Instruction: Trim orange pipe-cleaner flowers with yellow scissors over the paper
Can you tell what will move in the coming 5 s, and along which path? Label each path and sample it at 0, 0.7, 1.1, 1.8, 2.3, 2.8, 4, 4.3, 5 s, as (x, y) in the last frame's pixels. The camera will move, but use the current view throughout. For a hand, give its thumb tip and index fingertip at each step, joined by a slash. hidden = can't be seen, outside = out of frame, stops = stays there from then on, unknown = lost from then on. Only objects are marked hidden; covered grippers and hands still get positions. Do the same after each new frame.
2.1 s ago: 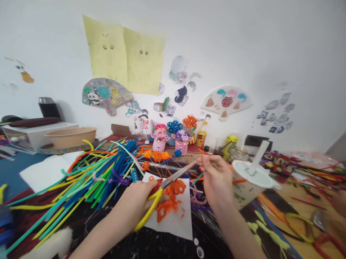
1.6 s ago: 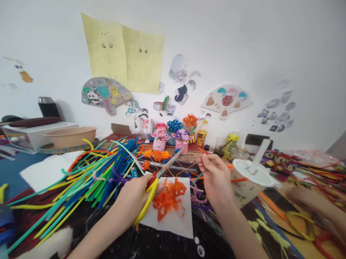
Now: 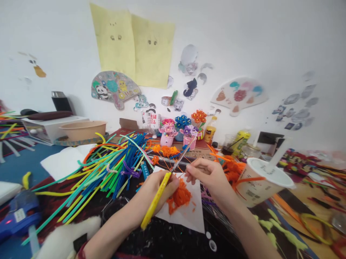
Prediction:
orange pipe-cleaner flower: (183, 195) (203, 173) stops
left hand: (182, 180)/(171, 192) (177, 184)/(164, 185) (178, 185)/(164, 188) (176, 186)/(162, 188) (175, 184)/(161, 190) (172, 186)/(164, 188) (172, 186)/(163, 191) (173, 188)/(164, 188) (174, 189)/(163, 193)
right hand: (187, 166)/(190, 175) (218, 150)/(218, 157) stops

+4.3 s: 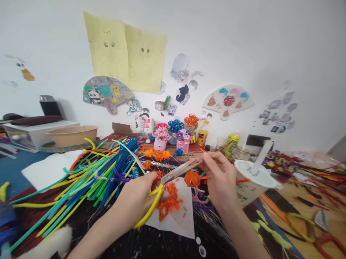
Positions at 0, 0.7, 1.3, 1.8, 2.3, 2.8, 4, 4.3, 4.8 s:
scissors with yellow and red handles: (164, 181) (163, 183) (163, 182) (163, 183) (164, 182) (164, 184) (159, 175) (160, 180) (155, 177)
orange pipe-cleaner flower: (192, 178) (191, 178) (191, 177) (191, 178) (191, 176) (192, 177) (184, 191) (181, 206) (172, 195)
left hand: (163, 193)/(154, 194) (164, 194)/(153, 200) (164, 193)/(155, 196) (166, 194)/(155, 197) (166, 193)/(159, 198) (167, 195)/(157, 199) (169, 181)/(159, 190) (174, 185)/(166, 198) (171, 182)/(165, 194)
right hand: (205, 155)/(205, 161) (204, 156)/(205, 162) (206, 155)/(206, 162) (207, 156)/(207, 161) (208, 155)/(208, 161) (208, 155)/(209, 160) (189, 162)/(192, 172) (175, 172)/(181, 183) (167, 190)/(166, 182)

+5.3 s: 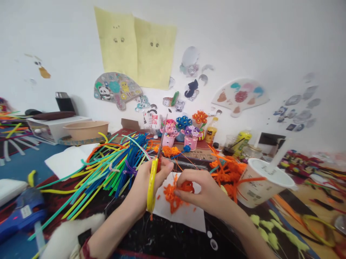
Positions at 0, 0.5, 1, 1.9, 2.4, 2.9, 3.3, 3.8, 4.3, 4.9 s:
scissors with yellow and red handles: (157, 160) (153, 160) (142, 157) (136, 155) (137, 154) (137, 154) (137, 155) (136, 152) (165, 163) (167, 169)
orange pipe-cleaner flower: (185, 187) (196, 174) (195, 174) (194, 169) (194, 170) (196, 170) (195, 170) (194, 161) (208, 152) (211, 152)
left hand: (175, 165)/(169, 172) (169, 162)/(162, 172) (161, 157)/(158, 166) (159, 157)/(152, 164) (161, 156)/(152, 166) (161, 156)/(153, 165) (161, 156)/(152, 165) (156, 153)/(151, 165) (166, 169)/(156, 171) (168, 173)/(157, 177)
right hand: (175, 193)/(179, 198) (186, 170)/(188, 178) (186, 171)/(185, 177) (189, 170)/(183, 166) (187, 171)/(182, 170) (189, 170)/(184, 170) (189, 170)/(184, 170) (192, 167)/(193, 158) (210, 154)/(206, 145) (216, 152)/(210, 146)

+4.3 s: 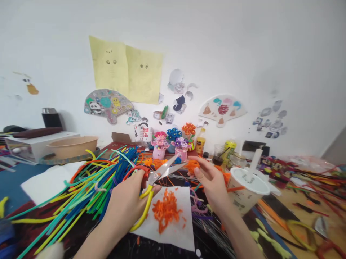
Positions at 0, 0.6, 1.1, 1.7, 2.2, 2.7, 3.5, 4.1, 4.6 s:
scissors with yellow and red handles: (153, 179) (155, 185) stops
left hand: (154, 185)/(144, 188) (156, 189)/(146, 194) (159, 193)/(146, 203) (156, 196)/(150, 198) (154, 190)/(147, 193) (154, 191)/(147, 193) (157, 192)/(147, 199) (153, 188)/(145, 191) (155, 191)/(148, 195)
right hand: (194, 168)/(191, 159) (198, 166)/(194, 160) (198, 166)/(194, 160) (196, 165)/(193, 160) (197, 166)/(193, 160) (195, 166)/(192, 160) (197, 165)/(192, 160) (197, 162)/(193, 169) (200, 160)/(195, 166)

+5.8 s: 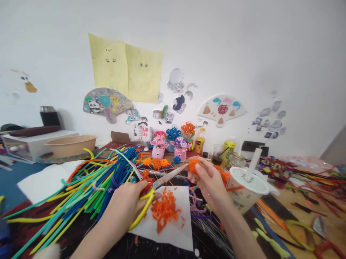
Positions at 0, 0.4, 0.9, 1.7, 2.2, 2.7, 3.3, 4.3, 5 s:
scissors with yellow and red handles: (155, 186) (155, 185) (154, 182) (156, 180) (157, 183) (153, 181) (149, 179) (158, 186) (156, 185)
orange pipe-cleaner flower: (194, 166) (193, 166) (192, 167) (178, 180) (184, 189) (179, 179) (177, 181) (192, 166) (192, 167)
left hand: (157, 191)/(144, 202) (155, 194)/(145, 200) (154, 192)/(145, 191) (156, 188)/(149, 196) (164, 195)/(155, 198) (164, 194)/(156, 195) (162, 189)/(155, 193) (153, 191)/(146, 191) (154, 192)/(145, 194)
right hand: (196, 165)/(192, 162) (193, 166)/(190, 165) (192, 165)/(189, 159) (176, 173)/(175, 179) (180, 178)/(175, 191) (176, 186)/(172, 170) (178, 177)/(172, 178) (195, 166)/(190, 159) (196, 167)/(190, 160)

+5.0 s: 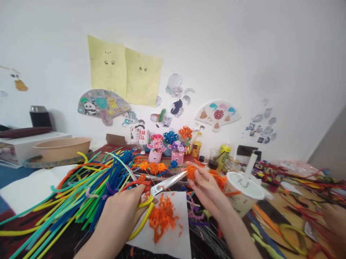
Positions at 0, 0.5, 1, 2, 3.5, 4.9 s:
left hand: (151, 199)/(142, 200) (147, 200)/(141, 205) (151, 201)/(143, 199) (142, 201)/(141, 201) (146, 200)/(142, 198) (148, 201)/(142, 198)
right hand: (195, 172)/(189, 164) (194, 172)/(187, 165) (194, 171)/(189, 165) (193, 172)/(187, 164) (193, 172)/(188, 162) (192, 167)/(191, 173)

